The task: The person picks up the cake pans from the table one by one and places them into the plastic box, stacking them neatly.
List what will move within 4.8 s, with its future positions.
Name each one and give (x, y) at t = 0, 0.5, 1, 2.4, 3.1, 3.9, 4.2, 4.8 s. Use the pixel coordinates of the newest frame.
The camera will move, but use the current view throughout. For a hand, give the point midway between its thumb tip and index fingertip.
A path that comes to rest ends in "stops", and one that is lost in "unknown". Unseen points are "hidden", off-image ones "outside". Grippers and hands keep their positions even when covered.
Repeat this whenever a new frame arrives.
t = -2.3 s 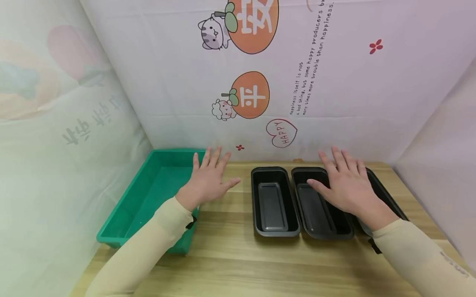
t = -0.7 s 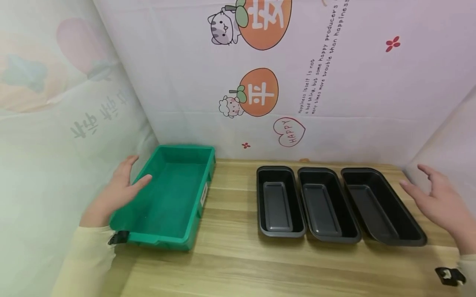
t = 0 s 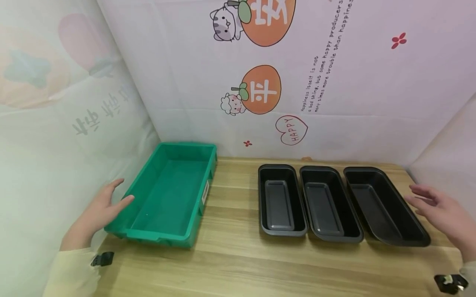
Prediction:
black rectangular cake pan: (385, 206) (385, 206) (385, 206) (384, 204) (384, 202) (381, 194) (379, 191) (368, 187)
left hand: (131, 187) (129, 198) (126, 207) (127, 209) unknown
right hand: (413, 191) (410, 198) (407, 203) (407, 204) (409, 202) (407, 193) (405, 189) (393, 185)

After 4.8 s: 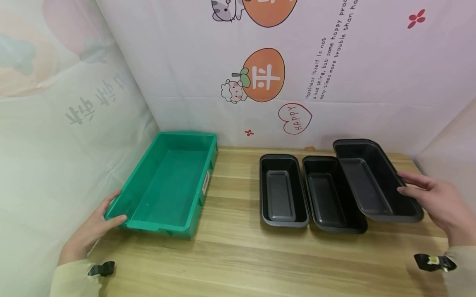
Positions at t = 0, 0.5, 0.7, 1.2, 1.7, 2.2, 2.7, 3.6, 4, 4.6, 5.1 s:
black rectangular cake pan: (376, 180) (367, 176) (362, 176) (349, 173) (341, 170) (333, 169) (323, 169) (306, 168) (297, 169) (282, 168) (265, 169)
right hand: (401, 178) (391, 175) (385, 174) (374, 174) (365, 171) (356, 169) (346, 168) (328, 168) (321, 167) (307, 167) (290, 168)

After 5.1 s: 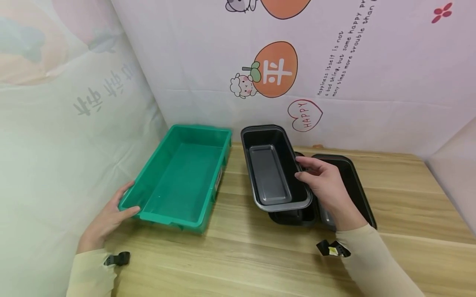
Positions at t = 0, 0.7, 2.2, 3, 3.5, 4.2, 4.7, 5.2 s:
black rectangular cake pan: (274, 167) (261, 165) (226, 161) (201, 156) (187, 158) (180, 160) (177, 164) (176, 169)
right hand: (301, 166) (287, 165) (251, 162) (226, 157) (210, 158) (199, 160) (195, 163) (195, 165)

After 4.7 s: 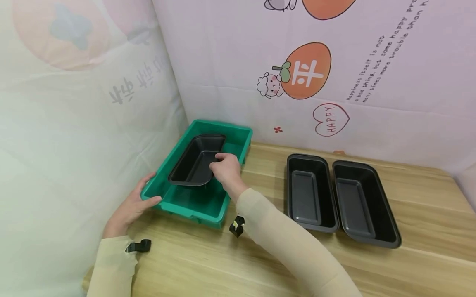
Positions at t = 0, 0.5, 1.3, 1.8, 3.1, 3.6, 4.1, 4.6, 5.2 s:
right hand: (218, 159) (217, 162) (213, 160) (218, 155) (273, 168) (318, 176) (354, 178) (387, 182) (410, 194)

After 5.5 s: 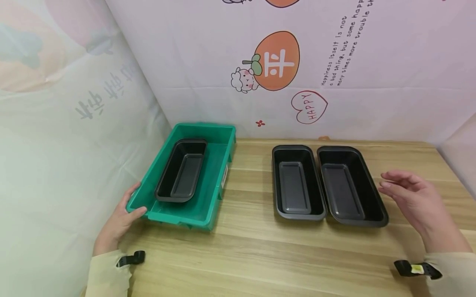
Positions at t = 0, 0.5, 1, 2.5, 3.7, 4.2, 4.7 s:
black rectangular cake pan: (351, 186) (351, 186) (351, 187) (350, 186) (354, 176) (344, 170) (328, 164)
right hand: (391, 181) (387, 187) (380, 191) (378, 192) (384, 183) (373, 176) (355, 169)

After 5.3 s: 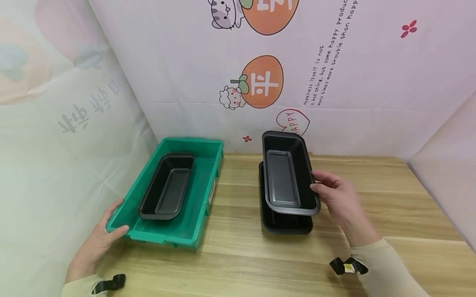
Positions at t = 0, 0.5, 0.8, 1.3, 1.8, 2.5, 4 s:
black rectangular cake pan: (290, 172) (270, 171) (258, 171) (237, 172) (218, 173) (188, 172) (167, 177)
right hand: (313, 178) (296, 177) (285, 176) (264, 176) (245, 176) (216, 175) (187, 180)

